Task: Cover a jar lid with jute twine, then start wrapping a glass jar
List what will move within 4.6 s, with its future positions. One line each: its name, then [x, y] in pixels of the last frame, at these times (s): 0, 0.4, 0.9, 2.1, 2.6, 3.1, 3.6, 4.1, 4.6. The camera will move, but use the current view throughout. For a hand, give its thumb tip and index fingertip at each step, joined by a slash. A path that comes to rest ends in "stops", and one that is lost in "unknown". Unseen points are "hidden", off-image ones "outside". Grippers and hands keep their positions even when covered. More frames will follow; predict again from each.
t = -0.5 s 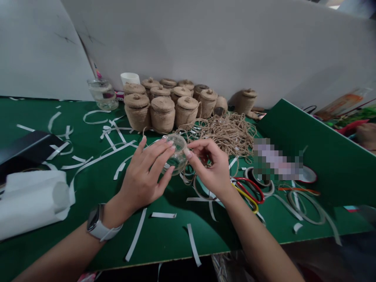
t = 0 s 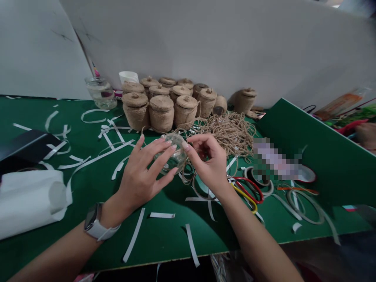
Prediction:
clear glass jar: [173, 152] [171, 152] [170, 153] [172, 153] [173, 153] [173, 154] [172, 154] [173, 157] [171, 159]
left hand: [171, 166]/[179, 150] [172, 167]/[180, 152] [170, 167]/[174, 149] [172, 169]/[181, 153] [171, 170]/[181, 152] [170, 170]/[182, 154] [169, 168]/[175, 158] [176, 175]/[182, 155] [172, 172]/[176, 165]
right hand: [186, 146]/[187, 142] [186, 148]/[187, 144] [186, 150]/[186, 148] [188, 149]/[188, 144] [189, 149]/[187, 145] [187, 152]/[185, 147] [193, 149]/[188, 144] [189, 152]/[185, 146] [188, 149]/[189, 154]

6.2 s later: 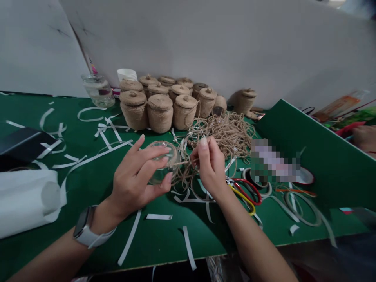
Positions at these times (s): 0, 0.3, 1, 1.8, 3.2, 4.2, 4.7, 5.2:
clear glass jar: [162, 161] [158, 165] [159, 160] [150, 153] hidden [146, 113] stops
loose jute twine: [189, 161] [185, 160] [183, 157] [188, 168] [197, 159] [214, 154] [222, 144] [222, 147]
left hand: [169, 172]/[173, 167] [165, 173]/[169, 172] [168, 174]/[177, 168] [177, 176]/[180, 161] [187, 156]/[177, 156] [203, 155]/[197, 167] [201, 154]/[196, 166] [204, 150]/[195, 161]
right hand: [199, 144]/[199, 156] [186, 155]/[204, 160] [182, 152]/[198, 158] [190, 168]/[202, 166] [234, 189]/[243, 194] [224, 155]/[221, 159] [252, 126]/[249, 134] [253, 131]/[251, 141]

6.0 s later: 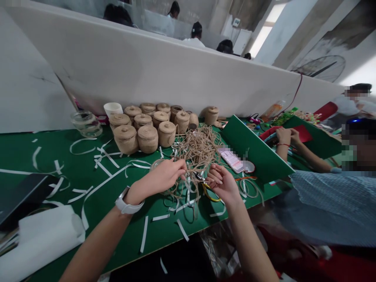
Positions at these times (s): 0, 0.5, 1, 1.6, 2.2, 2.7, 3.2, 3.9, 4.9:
loose jute twine: [196, 172] [198, 165] [198, 164] [185, 174] [189, 180] [190, 176] [191, 175] [192, 173] [192, 168]
left hand: [184, 169]/[184, 176] [183, 172]/[180, 180] [179, 178]/[175, 186] [181, 177]/[178, 185] [181, 176]/[178, 184] [181, 176]/[178, 184] [183, 175]/[179, 182] [189, 179]/[191, 167] [191, 171]/[191, 173]
right hand: [214, 165]/[217, 170] [222, 150]/[220, 153] [228, 127]/[225, 131] [184, 179]/[180, 180] [192, 183]/[191, 182] [195, 176]/[199, 178] [199, 177]/[208, 178] [198, 176]/[197, 175] [196, 172]/[192, 168]

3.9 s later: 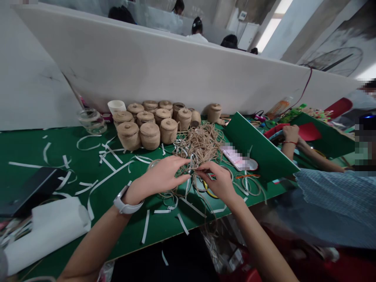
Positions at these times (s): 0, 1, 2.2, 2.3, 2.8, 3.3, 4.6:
clear glass jar: [156, 168] [156, 168] [156, 168] [156, 168] hidden hidden [165, 170]
loose jute twine: [193, 169] [192, 164] [193, 161] [193, 161] [194, 162] [189, 162] [191, 172]
left hand: [189, 174]/[192, 164] [192, 167]/[192, 169] [188, 166]/[187, 170] [188, 166]/[187, 171] [191, 161]/[189, 164] [186, 158]/[185, 163] [173, 178]/[173, 159]
right hand: [198, 172]/[197, 171] [197, 168]/[193, 164] [197, 162]/[194, 166] [198, 160]/[196, 164] [198, 161]/[195, 166] [191, 165]/[191, 165] [205, 176]/[198, 171]

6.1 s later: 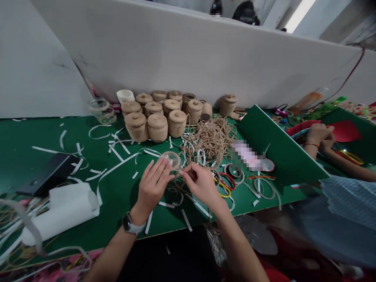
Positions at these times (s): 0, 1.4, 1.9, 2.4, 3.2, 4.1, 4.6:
loose jute twine: [182, 172] [184, 166] [184, 168] [187, 168] [188, 168] [191, 163] [195, 167]
left hand: [171, 177]/[174, 162] [177, 174]/[176, 163] [178, 174]/[175, 167] [181, 173]/[179, 164] [173, 172]/[180, 163] [182, 170]/[186, 161] [184, 167]/[187, 169]
right hand: [181, 171]/[184, 178] [185, 165]/[185, 169] [185, 168]/[186, 168] [189, 167]/[189, 169] [189, 166]/[189, 169] [195, 169]/[196, 164] [204, 166]/[202, 171]

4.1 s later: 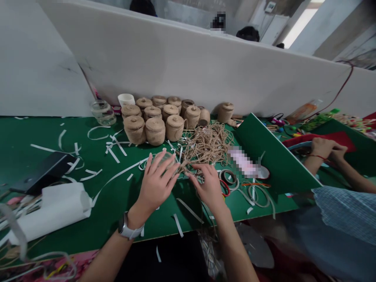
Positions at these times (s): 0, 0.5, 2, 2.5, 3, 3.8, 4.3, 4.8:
loose jute twine: [186, 168] [190, 172] [181, 171] [189, 167] [188, 172] [191, 172] stops
left hand: [176, 174]/[180, 165] [179, 171]/[182, 173] [177, 170]/[182, 173] [178, 171]/[181, 175] [179, 172]/[182, 176] [179, 174]/[181, 178] [177, 173]/[181, 176] [188, 180]/[190, 174]
right hand: [190, 173]/[191, 169] [199, 171]/[196, 175] [183, 175]/[181, 170] [195, 166]/[193, 170] [196, 169]/[195, 173] [199, 165]/[202, 175] [209, 170]/[209, 164] [196, 168]/[194, 164]

